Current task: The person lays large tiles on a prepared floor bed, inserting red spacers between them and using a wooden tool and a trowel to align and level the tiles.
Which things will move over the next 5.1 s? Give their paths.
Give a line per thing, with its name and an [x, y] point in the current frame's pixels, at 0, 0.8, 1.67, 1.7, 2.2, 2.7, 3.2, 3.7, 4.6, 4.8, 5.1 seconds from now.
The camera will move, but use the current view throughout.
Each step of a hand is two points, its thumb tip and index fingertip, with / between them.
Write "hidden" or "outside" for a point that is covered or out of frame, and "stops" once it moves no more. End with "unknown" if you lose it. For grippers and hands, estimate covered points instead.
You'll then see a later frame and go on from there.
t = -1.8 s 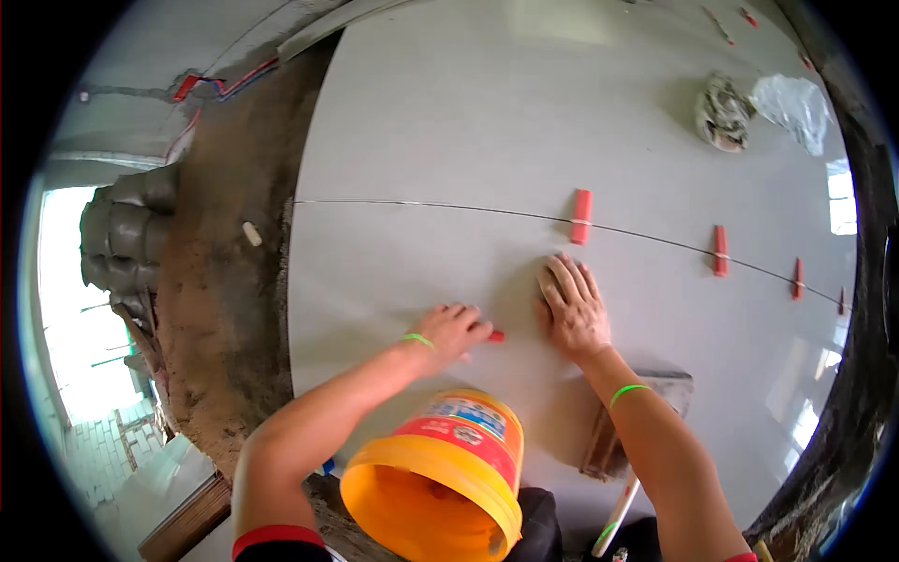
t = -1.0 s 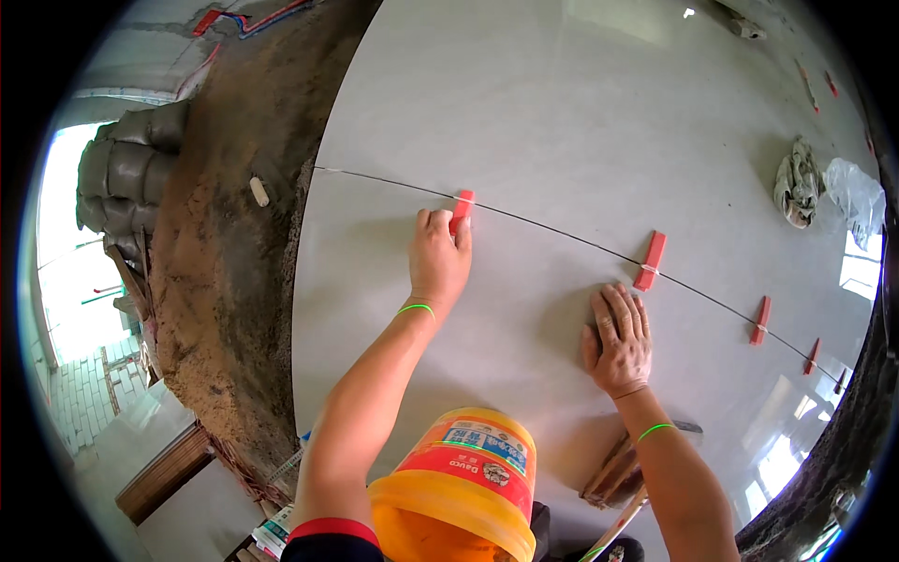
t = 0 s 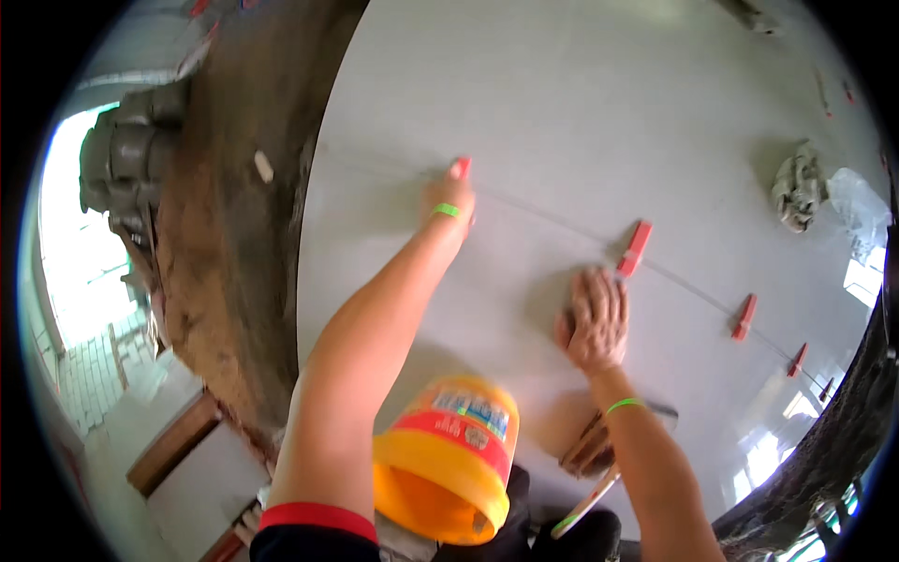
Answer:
red tile spacer wedge: hidden hidden [290, 445] [282, 405] [337, 161] [343, 155] [342, 155] [347, 140] [343, 136] [342, 140] [341, 145]
left hand: [455, 165]/[461, 178] [449, 441]/[442, 432] [283, 440]/[289, 438] [276, 399]/[287, 398] [342, 171]/[336, 186] [356, 164]/[346, 171] [338, 155]/[344, 189] [338, 137]/[353, 162] [341, 134]/[367, 162] [336, 139]/[360, 166] [337, 145]/[356, 171]
right hand: [569, 312]/[579, 275] [576, 295]/[587, 262] [577, 304]/[591, 270] [579, 304]/[593, 270] [584, 307]/[600, 270] [586, 309]/[602, 272] [585, 310]/[602, 273] [579, 314]/[595, 276] [576, 314]/[600, 274] [573, 316]/[597, 276] [568, 317]/[591, 277]

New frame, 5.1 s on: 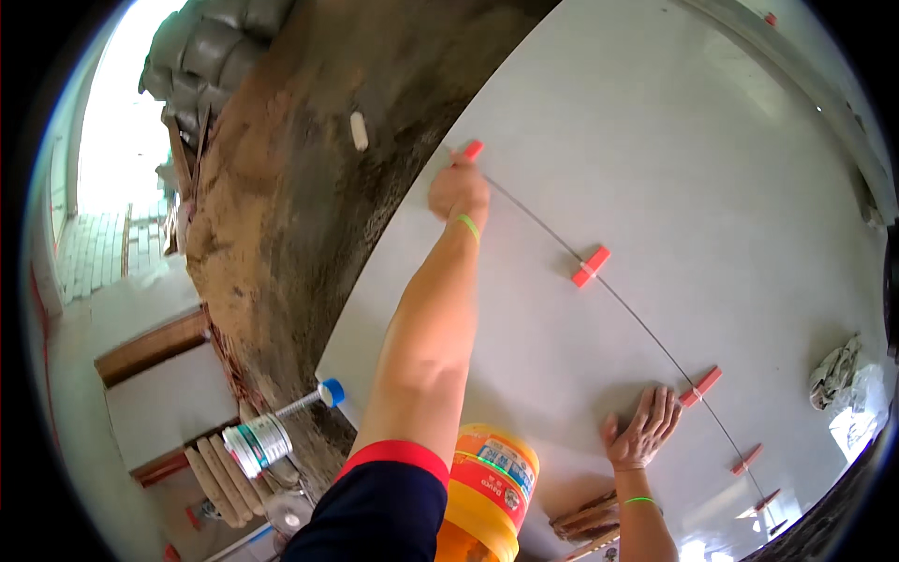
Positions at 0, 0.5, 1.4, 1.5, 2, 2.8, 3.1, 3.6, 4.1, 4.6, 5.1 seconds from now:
rectangular tile beater with white handle: [589, 521] [589, 521] [589, 521] [589, 521] [589, 521] [589, 521] [589, 521] [589, 521] [589, 521] [603, 522] [606, 551]
left hand: [461, 148]/[467, 183] [514, 219]/[505, 186] [411, 338]/[416, 316] [416, 347]/[420, 327] outside unknown
right hand: [617, 411]/[652, 387] [623, 410]/[660, 387] [644, 460]/[662, 442] [641, 503]/[656, 489] outside outside outside outside outside outside outside

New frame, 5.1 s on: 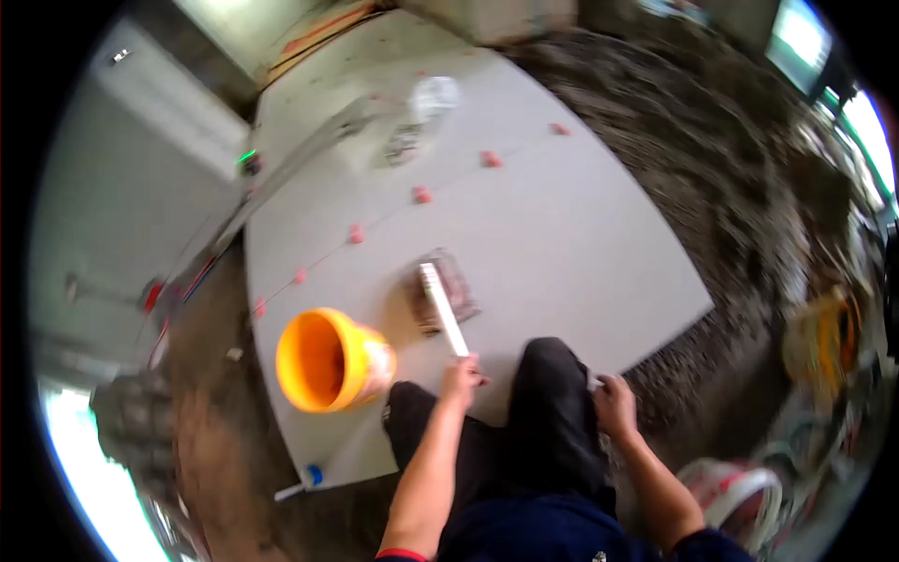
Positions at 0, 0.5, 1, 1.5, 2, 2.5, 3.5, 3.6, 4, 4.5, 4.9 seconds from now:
rectangular tile beater with white handle: [440, 292] [538, 313] [666, 371] [670, 392] [669, 376] [676, 388] [693, 402] [708, 429] [672, 370] [663, 367] [701, 424]
left hand: [472, 355]/[470, 363] [505, 368]/[504, 377] [614, 464]/[600, 461] [558, 439]/[554, 438] [542, 434]/[540, 433] [506, 430]/[506, 428] [432, 399]/[430, 399] [414, 406]/[413, 407] [421, 408]/[419, 410] [414, 408]/[411, 410] [387, 396]/[387, 400]
right hand: [599, 387]/[599, 379] [560, 355]/[541, 358] [634, 387]/[623, 405] [656, 413]/[636, 423] [657, 392]/[639, 403] [676, 399]/[660, 410] [693, 422]/[678, 431] [704, 436]/[689, 438] [670, 378]/[658, 387] [663, 373]/[649, 385] [688, 415]/[673, 418]

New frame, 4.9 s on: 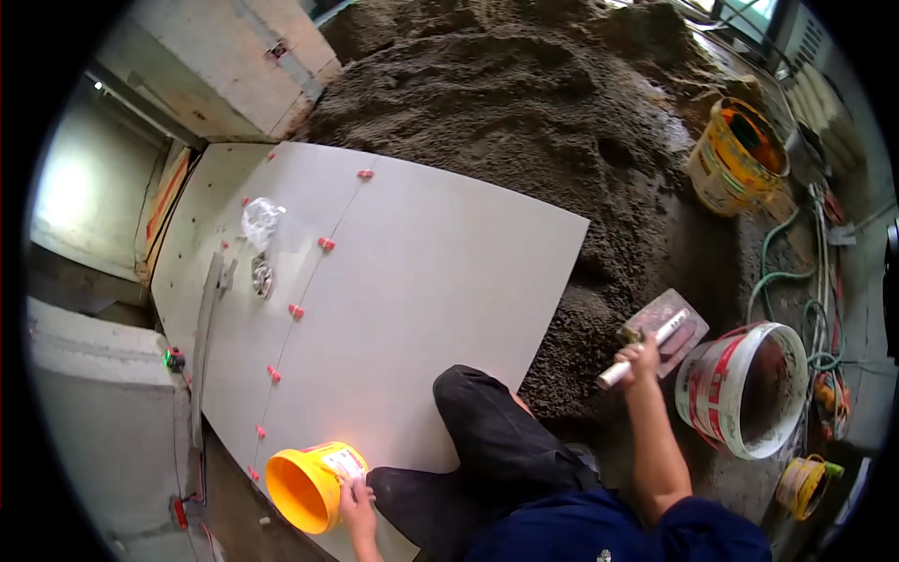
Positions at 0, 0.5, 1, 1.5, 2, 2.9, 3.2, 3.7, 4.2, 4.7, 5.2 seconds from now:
rectangular tile beater with white handle: [664, 332] [655, 318] [631, 311] [606, 309] [591, 317] [525, 285] stops
dirty gray rag: [261, 275] [261, 275] [261, 275] [261, 275] [261, 275] [261, 275] [261, 275] [261, 275] [261, 275] [263, 270] [338, 226]
left hand: [357, 479]/[362, 481] [353, 464]/[356, 466] [363, 460]/[365, 463] [358, 458]/[360, 458] [368, 501]/[374, 502] [369, 291]/[344, 286] [335, 251]/[314, 249] [331, 255]/[312, 255] [329, 258]/[311, 257] [269, 272]/[256, 275] [340, 235]/[348, 226]
right hand: [648, 330]/[634, 343] [653, 333]/[634, 344] [643, 327]/[626, 343] [618, 324]/[606, 343] [588, 322]/[573, 333] [453, 297]/[462, 266] [393, 252]/[400, 221] [364, 217]/[366, 194] [385, 230]/[392, 207] [404, 237]/[408, 211] unknown

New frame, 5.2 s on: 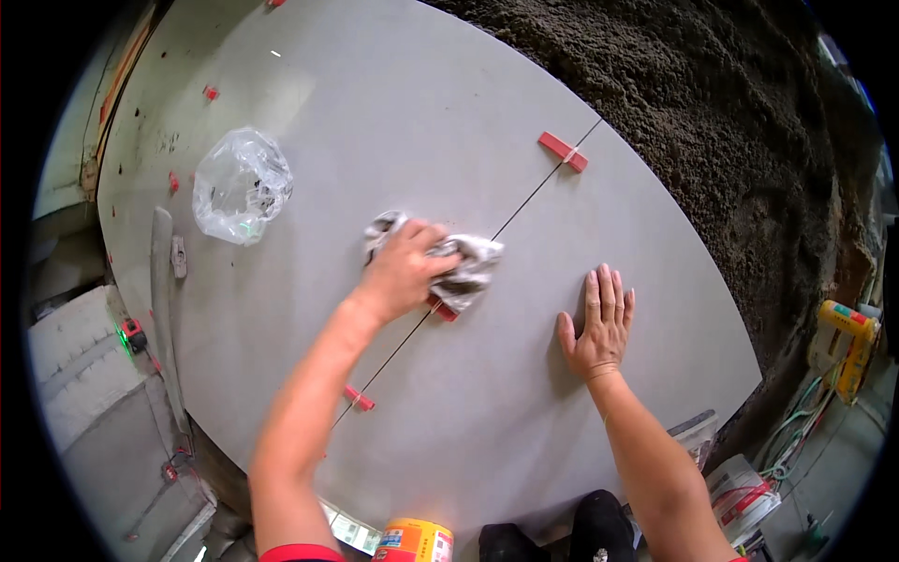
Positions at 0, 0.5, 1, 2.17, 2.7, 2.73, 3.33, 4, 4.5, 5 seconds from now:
dirty gray rag: [438, 261] [449, 113] [512, 390] stops
left hand: [436, 272]/[459, 260] [460, 131]/[469, 108] [475, 359]/[456, 333] [417, 335]/[371, 326] [434, 321]/[387, 312] [435, 319]/[389, 309] [444, 327]/[390, 320] outside [471, 550]/[458, 550] [406, 531]/[394, 536]

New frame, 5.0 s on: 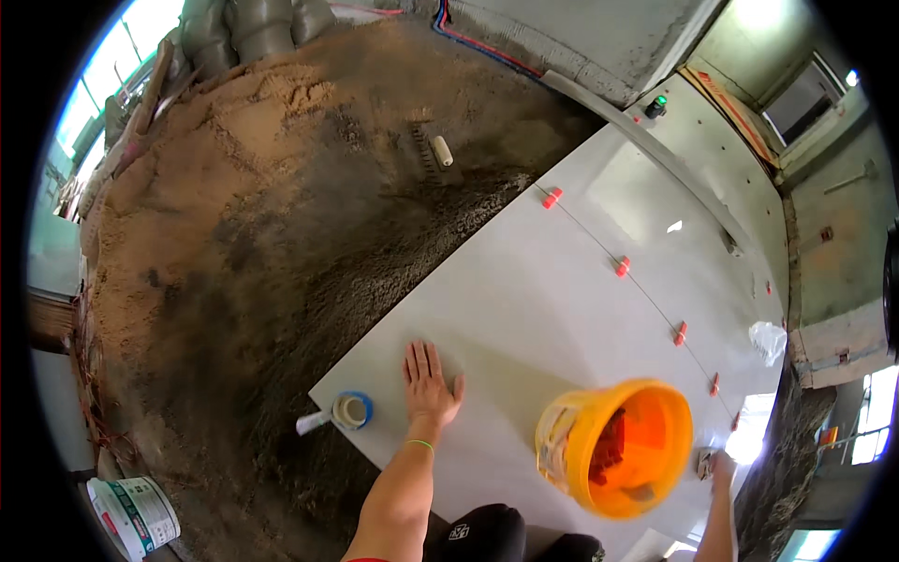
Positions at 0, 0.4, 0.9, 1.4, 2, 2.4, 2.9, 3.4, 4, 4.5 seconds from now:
left hand: [467, 374]/[434, 343] [467, 366]/[433, 336] [472, 376]/[438, 345] [478, 373]/[446, 342] [468, 379]/[435, 347] [459, 376]/[428, 352] [540, 211]/[513, 195] [561, 263]/[547, 236] [596, 240]/[581, 209] [599, 241]/[584, 211]
right hand: [722, 456]/[718, 457] [588, 197]/[580, 188] [571, 189]/[557, 187] [541, 203]/[541, 194] [560, 255]/[573, 229] [617, 194]/[632, 189] [609, 190]/[626, 185] [601, 186]/[619, 182] [670, 218]/[678, 213] [736, 255]/[749, 245]

